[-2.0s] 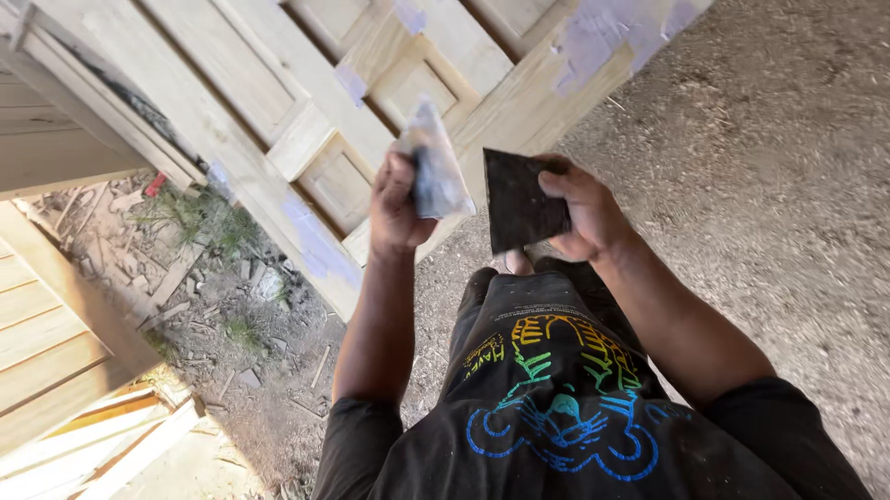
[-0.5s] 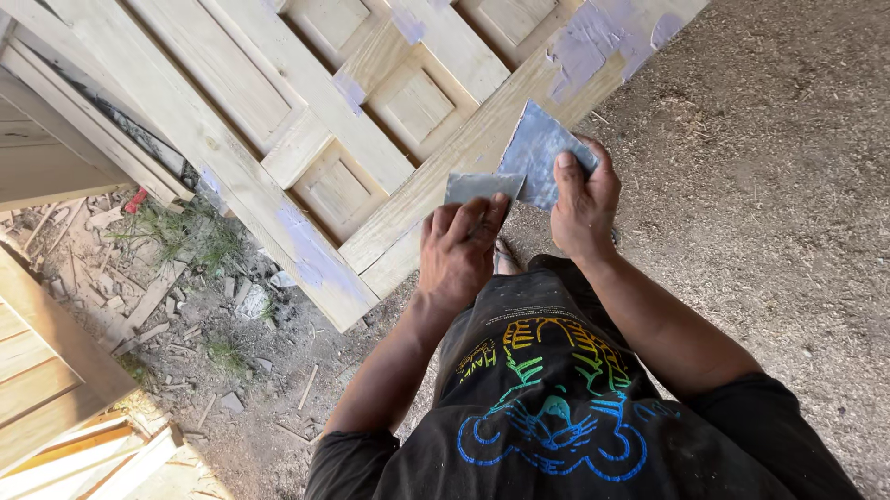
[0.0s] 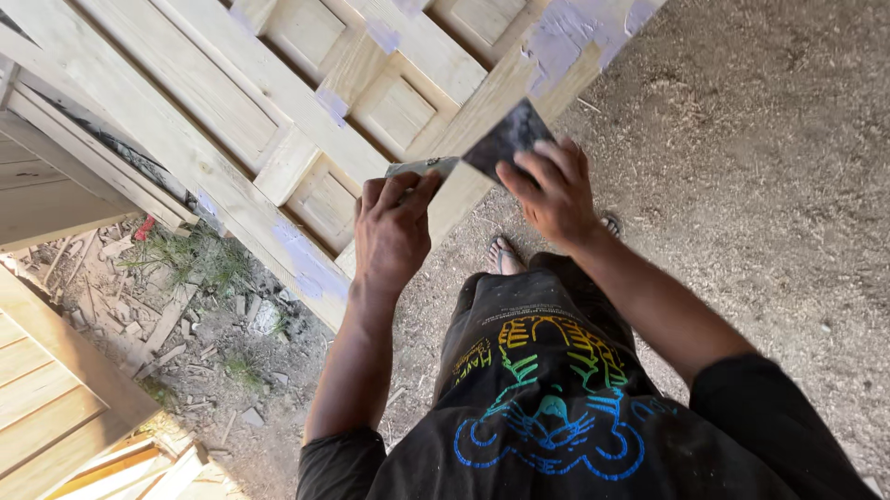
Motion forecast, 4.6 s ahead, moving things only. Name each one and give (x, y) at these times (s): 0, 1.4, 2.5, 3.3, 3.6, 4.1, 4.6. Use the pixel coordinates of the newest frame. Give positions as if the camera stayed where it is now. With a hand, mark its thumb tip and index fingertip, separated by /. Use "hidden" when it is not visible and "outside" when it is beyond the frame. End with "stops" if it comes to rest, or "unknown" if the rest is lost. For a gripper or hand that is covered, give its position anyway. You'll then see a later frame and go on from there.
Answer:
flat metal putty scraper: (421, 175) (506, 96) (601, 171) (492, 185) (505, 112) (535, 31) outside
flat metal putty scraper: (510, 144) (566, 173) outside (822, 220) (814, 276) (879, 147) (830, 177)
left hand: (420, 204)/(435, 177) (488, 72)/(477, 82) (602, 173)/(592, 173) (488, 193)/(486, 193) (498, 114)/(491, 117) (527, 22)/(514, 28) outside
right hand: (519, 182)/(506, 169) (585, 165)/(577, 161) outside (855, 221)/(862, 223) (836, 267)/(832, 270) outside (865, 161)/(863, 174)

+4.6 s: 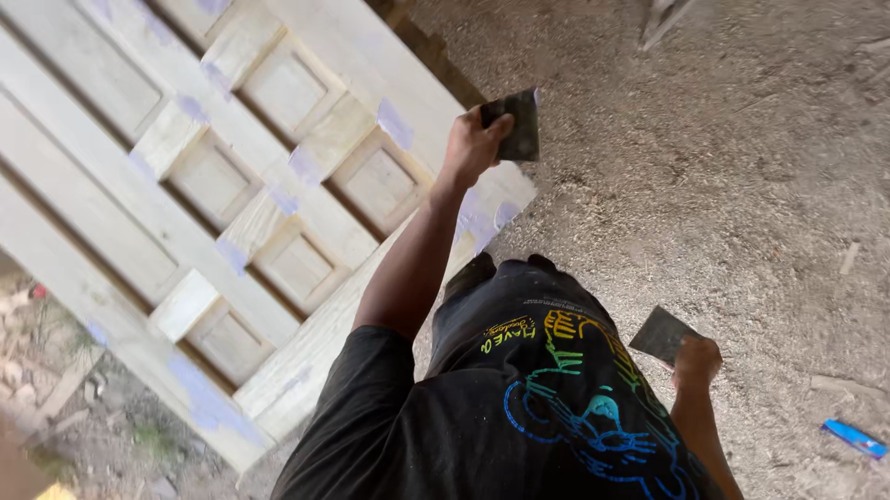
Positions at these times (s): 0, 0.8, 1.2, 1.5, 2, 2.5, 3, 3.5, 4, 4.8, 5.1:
flat metal putty scraper: (512, 126) (381, 261) (399, 328) (391, 304) (399, 316) (403, 345) (395, 364) (394, 349) (397, 410) (588, 411) (726, 403)
flat metal putty scraper: (665, 337) (698, 321) (693, 257) (643, 294) (642, 297) (691, 291) (712, 287) (685, 347) (723, 415) (723, 408) (793, 417)
left hand: (504, 121)/(504, 124) (381, 287)/(379, 263) (404, 335)/(403, 318) (380, 319)/(392, 298) (394, 336)/(409, 316) (388, 353)/(390, 339) (388, 377)/(382, 367) (392, 345)/(387, 338) (389, 406)/(387, 397) (584, 434)/(584, 420) (721, 426)/(719, 415)
right hand: (687, 333)/(688, 338) (708, 309)/(709, 314) (696, 240)/(701, 237) (640, 278)/(650, 276) (653, 287)/(658, 289) (693, 278)/(698, 275) (716, 271)/(723, 269) (681, 337)/(686, 331) (721, 399)/(729, 400) (747, 415)/(727, 390) (807, 420)/(805, 408)

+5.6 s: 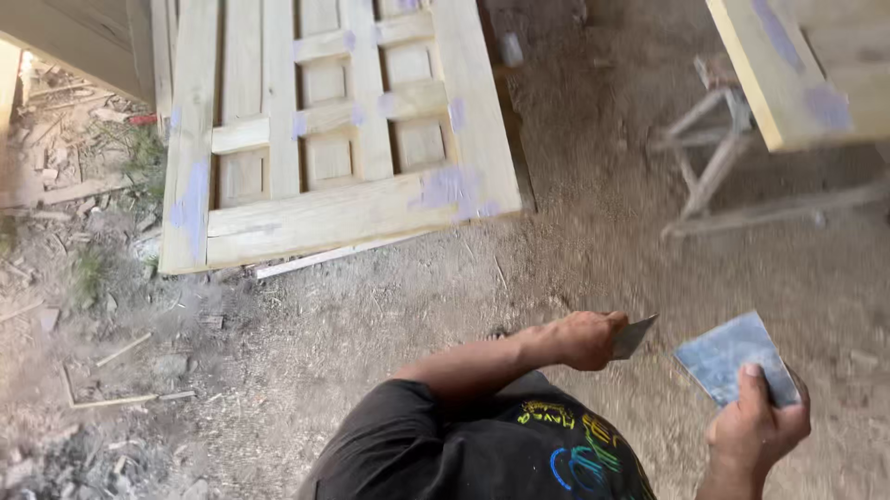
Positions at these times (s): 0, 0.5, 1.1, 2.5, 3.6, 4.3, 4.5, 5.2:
flat metal putty scraper: (630, 337) (656, 218) (756, 101) outside outside outside outside outside
flat metal putty scraper: (734, 361) (670, 207) (752, 89) outside outside outside outside outside
left hand: (619, 343)/(624, 326) (649, 238)/(659, 196) (757, 126)/(776, 90) outside outside outside outside outside
right hand: (745, 370)/(748, 352) (685, 217)/(681, 205) (788, 85)/(747, 82) outside outside outside outside outside

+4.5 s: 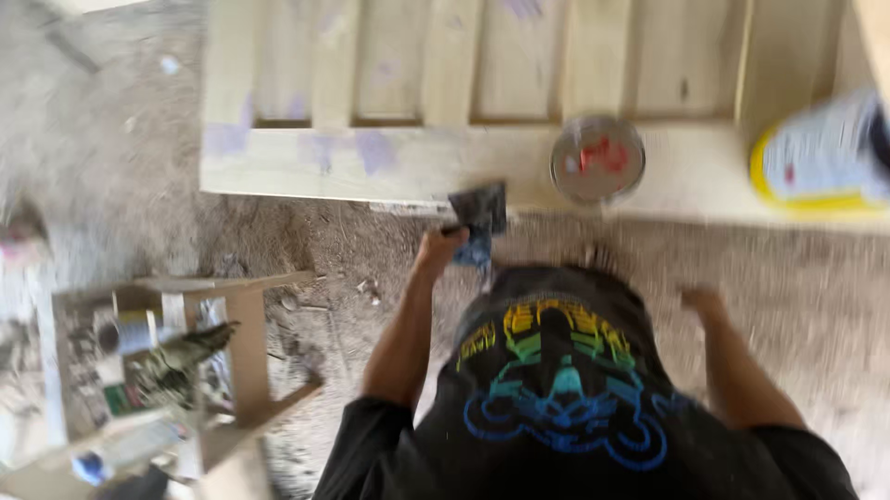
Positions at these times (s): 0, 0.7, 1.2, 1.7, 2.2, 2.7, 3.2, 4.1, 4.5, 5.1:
flat metal putty scraper: (471, 246) (476, 242) (522, 261) (628, 279) outside outside (864, 98) outside outside outside
flat metal putty scraper: (480, 207) (489, 207) (564, 236) (768, 345) (882, 439) outside outside hidden hidden outside
long wooden stirring stick: (876, 35) (876, 35) (876, 35) (876, 35) (876, 35) (876, 35) (876, 35) outside outside outside
left hand: (464, 235)/(461, 245) (479, 230)/(480, 223) (520, 252)/(529, 251) (646, 256)/(640, 258) outside outside (887, 96)/(823, 83) outside outside outside
right hand: (658, 277)/(681, 281) (564, 378)/(537, 379) (578, 311)/(557, 275) (804, 375)/(787, 354) outside outside outside outside/(883, 262) outside outside

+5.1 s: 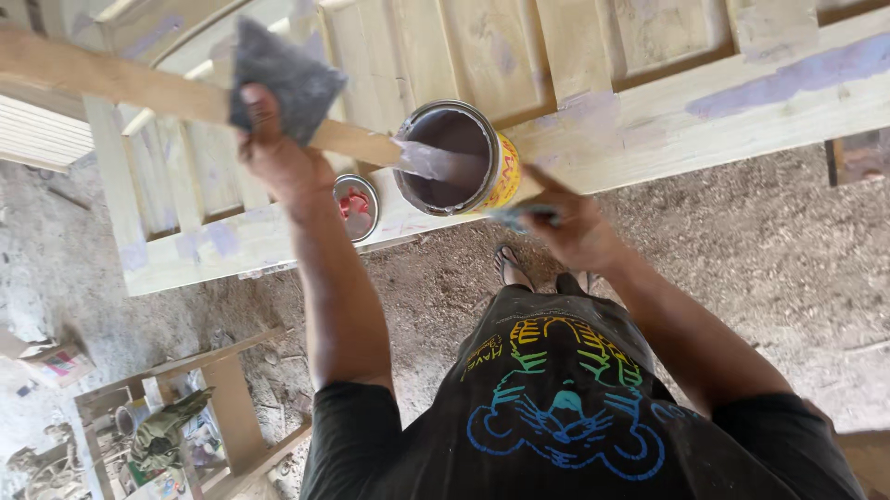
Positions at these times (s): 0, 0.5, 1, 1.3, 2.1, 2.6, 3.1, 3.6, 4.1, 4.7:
flat metal putty scraper: (282, 83) (90, 126) (304, 99) (356, 105) (312, 113) (356, 148) (348, 197) (343, 224) (361, 202) (344, 219)
flat metal putty scraper: (524, 215) (478, 154) (491, 153) (527, 154) (478, 154) (503, 173) (523, 190) (487, 296) (470, 316) (468, 317)
long wooden stirring stick: (209, 106) (151, 170) (174, 126) (226, 106) (187, 155) (120, 156) stops
left hand: (253, 95)/(256, 80) (51, 179)/(32, 133) (295, 134)/(317, 138) (331, 103)/(348, 107) (291, 148)/(306, 150) (354, 151)/(348, 135) (368, 273)/(374, 251) (341, 240)/(338, 216) (362, 219)/(358, 200) (340, 232)/(349, 218)
right hand: (525, 214)/(518, 203) (496, 143)/(487, 130) (514, 150)/(505, 132) (542, 157)/(536, 136) (493, 154)/(488, 131) (519, 160)/(489, 146) (542, 189)/(511, 154) (506, 288)/(487, 269) (488, 312)/(476, 296) (487, 316)/(476, 296)

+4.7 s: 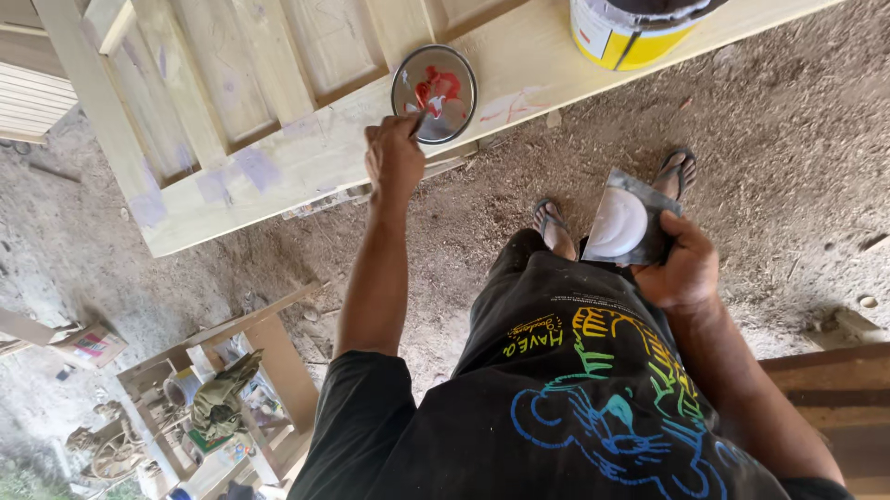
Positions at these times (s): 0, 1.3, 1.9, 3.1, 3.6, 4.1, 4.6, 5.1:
flat metal putty scraper: (419, 121) (387, 114) (402, 114) (697, 148) outside outside hidden hidden
flat metal putty scraper: (630, 221) (596, 224) (580, 222) (703, 158) outside outside hidden hidden
left hand: (415, 139)/(424, 119) (384, 120)/(381, 117) (396, 124)/(402, 110) (661, 197)/(724, 161) outside outside unknown
right hand: (666, 214)/(640, 191) (629, 201)/(596, 190) (613, 197)/(580, 191) (754, 156)/(738, 139) outside outside unknown

